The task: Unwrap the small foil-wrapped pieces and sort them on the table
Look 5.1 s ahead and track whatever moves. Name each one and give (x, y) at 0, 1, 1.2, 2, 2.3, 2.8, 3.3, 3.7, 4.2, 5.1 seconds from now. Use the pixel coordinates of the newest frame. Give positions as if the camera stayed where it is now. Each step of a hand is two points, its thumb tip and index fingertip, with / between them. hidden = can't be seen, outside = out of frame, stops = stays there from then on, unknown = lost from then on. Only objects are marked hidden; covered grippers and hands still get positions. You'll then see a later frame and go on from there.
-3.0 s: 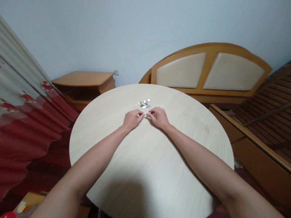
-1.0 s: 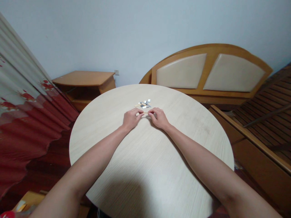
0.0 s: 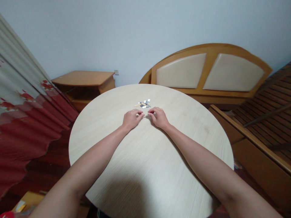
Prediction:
small foil-wrapped piece: hidden hidden hidden (148, 106) (148, 106) (159, 110) (156, 114) (147, 117) stops
left hand: (143, 115)/(143, 114) (138, 115)/(137, 115) (138, 115)/(137, 115) (138, 115)/(137, 115) (138, 116)/(137, 115) (138, 117)/(137, 115) (139, 117)/(139, 114) (146, 118)/(146, 117) stops
right hand: (148, 113)/(148, 115) (150, 113)/(149, 112) (150, 114)/(149, 112) (150, 112)/(148, 105) (151, 112)/(148, 106) (160, 114)/(158, 109) (158, 113)/(156, 114) (146, 118)/(145, 114) (148, 117)/(143, 112) (148, 115)/(145, 116)

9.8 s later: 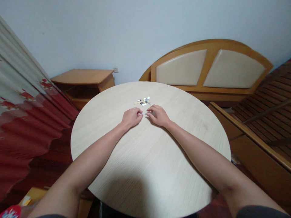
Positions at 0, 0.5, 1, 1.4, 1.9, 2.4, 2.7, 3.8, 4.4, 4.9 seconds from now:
small foil-wrapped piece: (144, 113) (138, 118) (138, 119) (138, 119) (138, 119) (138, 119) hidden hidden hidden hidden
small foil-wrapped piece: hidden hidden (149, 103) (149, 103) (157, 108) (155, 108) (146, 111) stops
left hand: (142, 116)/(142, 115) (137, 120)/(137, 119) (138, 114)/(138, 112) (138, 113)/(138, 113) (137, 113)/(137, 114) (137, 112)/(138, 112) (142, 112)/(143, 110) (143, 113)/(143, 114) stops
right hand: (147, 114)/(146, 113) (151, 113)/(149, 113) (153, 111)/(150, 108) (153, 107)/(148, 104) (159, 109)/(157, 108) (158, 108)/(157, 108) (149, 110)/(147, 111) (146, 114)/(145, 114) stops

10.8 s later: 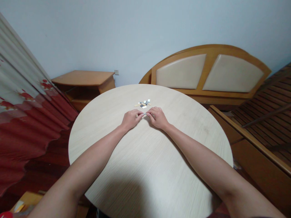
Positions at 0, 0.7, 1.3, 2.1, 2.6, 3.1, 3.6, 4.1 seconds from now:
small foil-wrapped piece: (145, 114) (145, 115) (141, 119) (137, 121) (137, 121) (136, 121) hidden hidden
small foil-wrapped piece: hidden hidden hidden hidden (148, 104) (155, 112) (156, 112) (145, 115)
left hand: (143, 115)/(144, 115) (144, 115)/(144, 115) (138, 120)/(139, 119) (136, 124)/(138, 121) (136, 123)/(138, 123) (135, 113)/(137, 113) (139, 114)/(141, 114) (144, 117)/(144, 118)
right hand: (146, 114)/(145, 116) (146, 115)/(145, 116) (145, 118)/(144, 117) (152, 113)/(149, 113) (154, 111)/(148, 105) (157, 112)/(155, 111) (157, 111)/(156, 112) (146, 116)/(144, 116)

